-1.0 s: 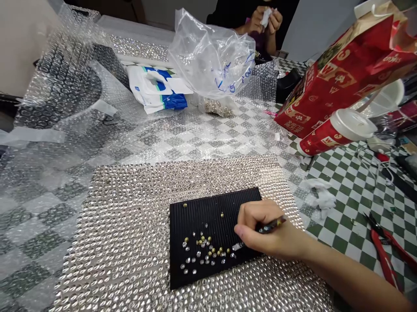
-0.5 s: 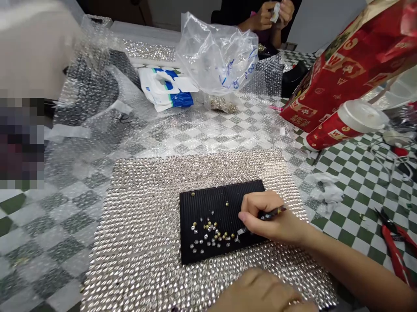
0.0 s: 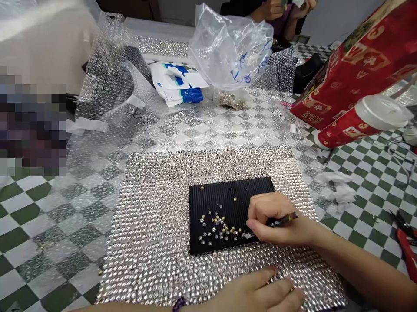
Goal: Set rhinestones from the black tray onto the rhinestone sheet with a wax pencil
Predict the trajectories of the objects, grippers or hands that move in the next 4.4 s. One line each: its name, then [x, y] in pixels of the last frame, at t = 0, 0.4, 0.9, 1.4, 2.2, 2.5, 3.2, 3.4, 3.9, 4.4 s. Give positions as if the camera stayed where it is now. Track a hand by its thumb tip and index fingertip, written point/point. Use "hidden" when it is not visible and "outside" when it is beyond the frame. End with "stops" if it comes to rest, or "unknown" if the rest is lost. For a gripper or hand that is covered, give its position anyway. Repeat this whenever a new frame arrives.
wax pencil with black patterned barrel: [272, 224] [273, 224] [316, 181] [305, 175] [321, 181] [298, 236] [320, 202] [305, 168] [308, 173] [298, 231]
left hand: outside/[303, 308] outside/[302, 311] outside/[301, 308] [271, 291]/[277, 236] [210, 246]/[213, 191] [213, 249]/[209, 193] [211, 250]/[210, 195] stops
right hand: [246, 222]/[273, 234] [248, 220]/[275, 233] [290, 165]/[305, 186] [289, 161]/[297, 180] [302, 163]/[310, 187] [270, 219]/[295, 239] [290, 186]/[311, 207] [290, 157]/[305, 174] [294, 159]/[307, 176] [271, 221]/[298, 240]

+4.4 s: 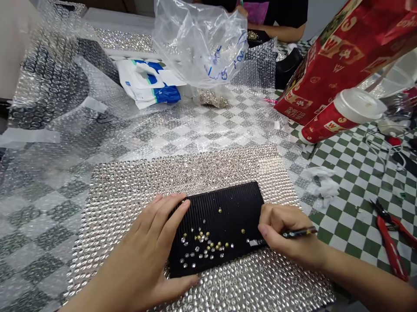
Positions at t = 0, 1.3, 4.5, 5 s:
wax pencil with black patterned barrel: [283, 237] [342, 165] [256, 237] [260, 237]
right hand: [256, 227]/[284, 246] [302, 146]/[320, 175] [231, 235]/[256, 242] [234, 232]/[262, 244]

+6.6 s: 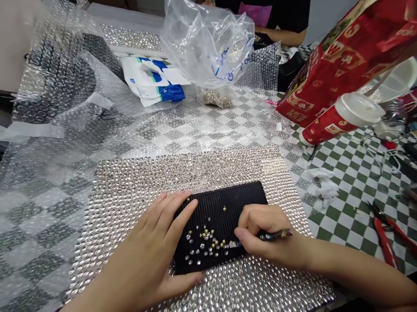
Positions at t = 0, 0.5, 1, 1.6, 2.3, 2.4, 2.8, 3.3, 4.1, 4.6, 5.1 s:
wax pencil with black patterned barrel: [262, 237] [260, 242] [297, 166] [303, 171] [258, 243] [281, 227] [293, 166] [291, 166] [259, 247] [303, 160] [301, 160]
right hand: [237, 231]/[262, 247] [235, 233]/[262, 249] [283, 153]/[295, 171] [290, 154]/[300, 174] [236, 233]/[263, 255] [257, 210]/[287, 233] [275, 158]/[294, 171] [277, 157]/[295, 171] [232, 242]/[261, 259] [284, 148]/[300, 165] [284, 150]/[299, 165]

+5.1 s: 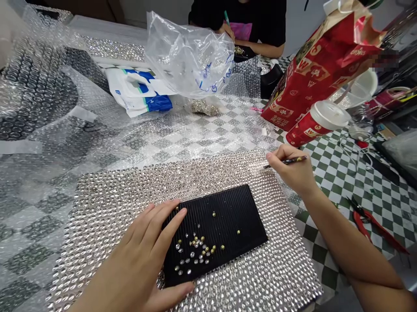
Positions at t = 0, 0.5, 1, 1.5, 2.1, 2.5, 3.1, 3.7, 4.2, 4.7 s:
wax pencil with black patterned barrel: [283, 163] [282, 163] [283, 163] [284, 162] [281, 163] [301, 173] [243, 240] [240, 291] [252, 282] [274, 270]
left hand: [188, 266]/[185, 212] [188, 267]/[186, 213] [186, 266]/[186, 213] [187, 267]/[187, 214] [188, 266]/[188, 215] [191, 271]/[185, 214] [189, 275]/[187, 213] [193, 277]/[184, 211] [193, 277]/[185, 211] outside
right hand: [268, 154]/[282, 168] [266, 156]/[282, 168] [265, 154]/[282, 167] [266, 155]/[282, 168] [265, 157]/[280, 169] [275, 163]/[292, 183] [215, 232]/[240, 248] outside/[228, 297] outside/[232, 276] [257, 280]/[254, 274]

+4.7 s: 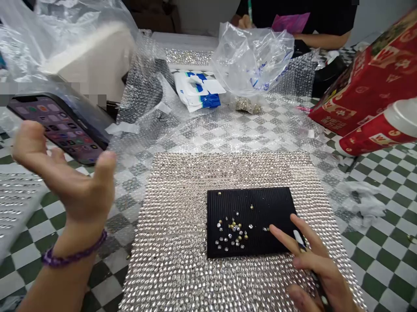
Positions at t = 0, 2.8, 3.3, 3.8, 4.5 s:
wax pencil with black patterned barrel: [313, 275] [320, 265] [324, 267] [343, 251] [283, 236]
smartphone: [59, 128] [77, 126] [83, 121] [94, 124] hidden
left hand: [105, 151]/[36, 122] [58, 128]/[80, 111] [100, 128]/[105, 102] unknown
right hand: [291, 278]/[291, 270] [304, 268]/[293, 260] [310, 268]/[292, 255] [310, 235]/[299, 224] [256, 226]/[272, 243]

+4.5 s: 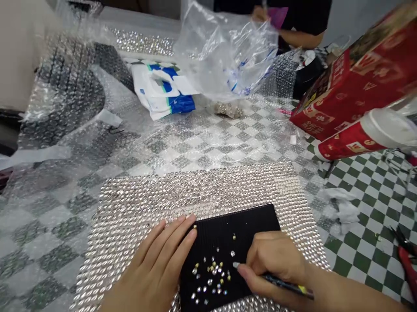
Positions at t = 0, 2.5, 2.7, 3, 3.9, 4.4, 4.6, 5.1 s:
wax pencil with black patterned barrel: [273, 279] [299, 270] [297, 268] [294, 273] [295, 274] [325, 229] [325, 190] [315, 192]
left hand: [202, 298]/[199, 231] [197, 298]/[200, 237] [193, 293]/[200, 237] [197, 295]/[202, 236] stops
right hand: [242, 269]/[261, 290] [269, 253]/[305, 276] [262, 253]/[296, 275] [261, 257]/[296, 282] [262, 257]/[294, 286] [295, 207]/[316, 234] [301, 171]/[311, 193] [292, 174]/[305, 196]

